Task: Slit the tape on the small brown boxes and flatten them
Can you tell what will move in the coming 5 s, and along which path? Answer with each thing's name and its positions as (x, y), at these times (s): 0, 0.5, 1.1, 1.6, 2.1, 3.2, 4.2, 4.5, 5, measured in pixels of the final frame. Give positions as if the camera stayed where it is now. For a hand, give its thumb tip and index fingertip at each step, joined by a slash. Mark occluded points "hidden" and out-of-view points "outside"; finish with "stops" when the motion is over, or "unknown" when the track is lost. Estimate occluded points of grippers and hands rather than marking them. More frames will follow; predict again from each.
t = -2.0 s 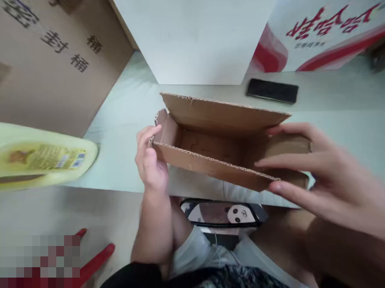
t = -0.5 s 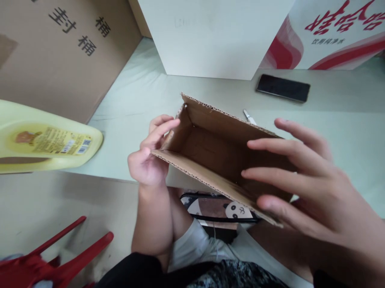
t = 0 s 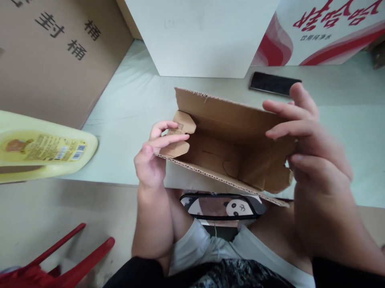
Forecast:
small brown cardboard box: (227, 146) (220, 142) (220, 146) (200, 114) (225, 97) (208, 141) stops
white utility knife: (243, 114) (243, 114) (243, 114) (243, 114) (243, 114) (243, 114) (263, 112) (290, 123) (250, 138)
left hand: (146, 141)/(186, 137) (160, 145)/(184, 130) (178, 134)/(182, 125) (135, 126)/(146, 119) unknown
right hand: (284, 157)/(259, 137) (254, 143)/(265, 111) (243, 160)/(239, 133) (250, 132)/(234, 116) (255, 155)/(254, 119) (241, 161)/(232, 162) (271, 123)/(269, 124) (318, 124)/(306, 122) (270, 139)/(260, 140)

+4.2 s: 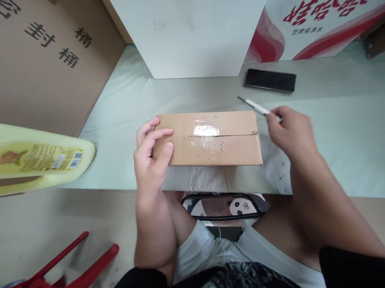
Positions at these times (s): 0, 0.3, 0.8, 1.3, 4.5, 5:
white utility knife: (259, 108) (285, 117) (246, 136) (243, 141) hidden hidden
left hand: (172, 143)/(171, 132) (172, 143)/(172, 133) (173, 143)/(173, 134) (173, 143)/(172, 134) (136, 126)/(162, 123) unknown
right hand: (268, 118)/(266, 120) (314, 117)/(301, 116) (266, 135)/(257, 136) (259, 140)/(251, 145) (259, 121)/(256, 111) (271, 111)/(265, 110)

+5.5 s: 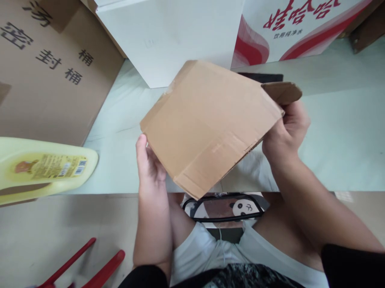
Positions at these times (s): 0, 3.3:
small brown cardboard box: (211, 124) (184, 150)
left hand: (139, 133)/(156, 126) (129, 166)/(130, 130)
right hand: (269, 106)/(264, 99) (280, 108)/(284, 94)

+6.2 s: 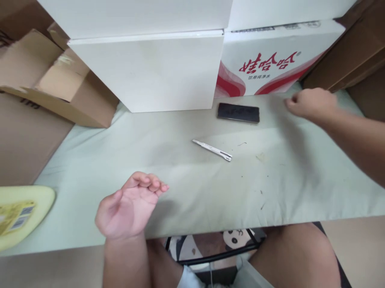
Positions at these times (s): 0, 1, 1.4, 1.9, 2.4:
small brown cardboard box: (75, 88) (75, 88) (75, 88) (73, 91) (135, 172)
left hand: (117, 191)/(146, 184) (28, 239)/(79, 224) outside/(10, 254) outside outside/(14, 240)
right hand: (283, 98)/(290, 101) (229, 118)/(230, 104) (107, 132)/(91, 115) (72, 125)/(65, 109) (169, 208)/(174, 213)

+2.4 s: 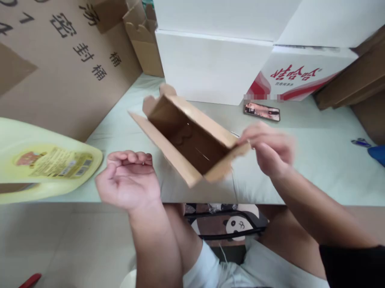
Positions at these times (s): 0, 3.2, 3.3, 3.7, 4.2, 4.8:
small brown cardboard box: (189, 138) (216, 168) (217, 168) (222, 167) (223, 167) (227, 159)
left hand: (111, 165)/(124, 160) (185, 149)/(174, 138) (184, 149)/(174, 138) (188, 149)/(179, 138) (187, 151)/(179, 139) (193, 149)/(185, 140)

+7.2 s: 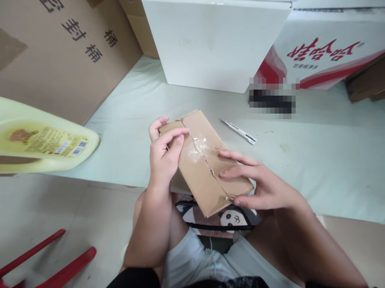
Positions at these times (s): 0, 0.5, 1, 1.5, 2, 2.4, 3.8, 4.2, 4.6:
small brown cardboard box: (205, 162) (205, 163) (205, 162) (205, 163) (205, 164) (203, 165) (226, 137) (221, 141) (218, 141)
left hand: (184, 134)/(186, 132) (196, 143)/(192, 137) (194, 145)/(191, 138) (199, 148)/(190, 138) (185, 138)/(189, 133) (181, 137)/(186, 134) (199, 134)/(198, 135) (194, 138)/(192, 128) (200, 153)/(211, 141)
right hand: (230, 205)/(220, 180) (228, 207)/(219, 180) (227, 209)/(219, 181) (226, 210)/(218, 183) (244, 219)/(226, 161) (235, 157)/(218, 150) (257, 172)/(253, 171) (233, 178)/(220, 178) (260, 141)/(254, 136)

